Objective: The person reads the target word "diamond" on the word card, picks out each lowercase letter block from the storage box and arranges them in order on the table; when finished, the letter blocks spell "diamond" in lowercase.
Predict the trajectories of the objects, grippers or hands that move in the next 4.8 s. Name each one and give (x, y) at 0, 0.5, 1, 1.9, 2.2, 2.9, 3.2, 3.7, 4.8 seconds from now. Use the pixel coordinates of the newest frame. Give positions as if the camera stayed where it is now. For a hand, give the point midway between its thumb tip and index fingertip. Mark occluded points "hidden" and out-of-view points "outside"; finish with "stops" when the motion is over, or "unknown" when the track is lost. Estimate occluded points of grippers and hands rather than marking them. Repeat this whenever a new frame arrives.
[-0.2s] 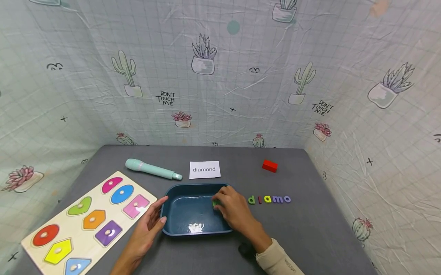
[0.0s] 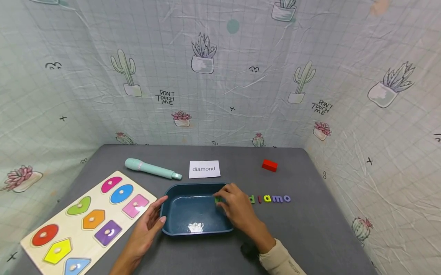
green letter n: (218, 200) (230, 194) (244, 191) (284, 192) (292, 193) (294, 198) (295, 198) hidden (294, 199)
right hand: (214, 202) (226, 196) (241, 192) (281, 193) (290, 194) (293, 199) (290, 198) (265, 193) (221, 210)

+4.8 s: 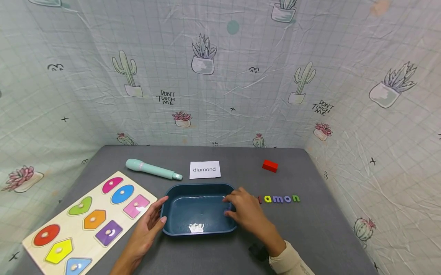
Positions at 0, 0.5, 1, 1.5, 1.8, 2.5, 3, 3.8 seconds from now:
purple letter d: (227, 212) (227, 212) (224, 213) (222, 208) (227, 202) (239, 196) (251, 193) (303, 195)
right hand: (222, 210) (222, 212) (224, 210) (221, 210) (225, 205) (238, 198) (251, 195) (302, 198)

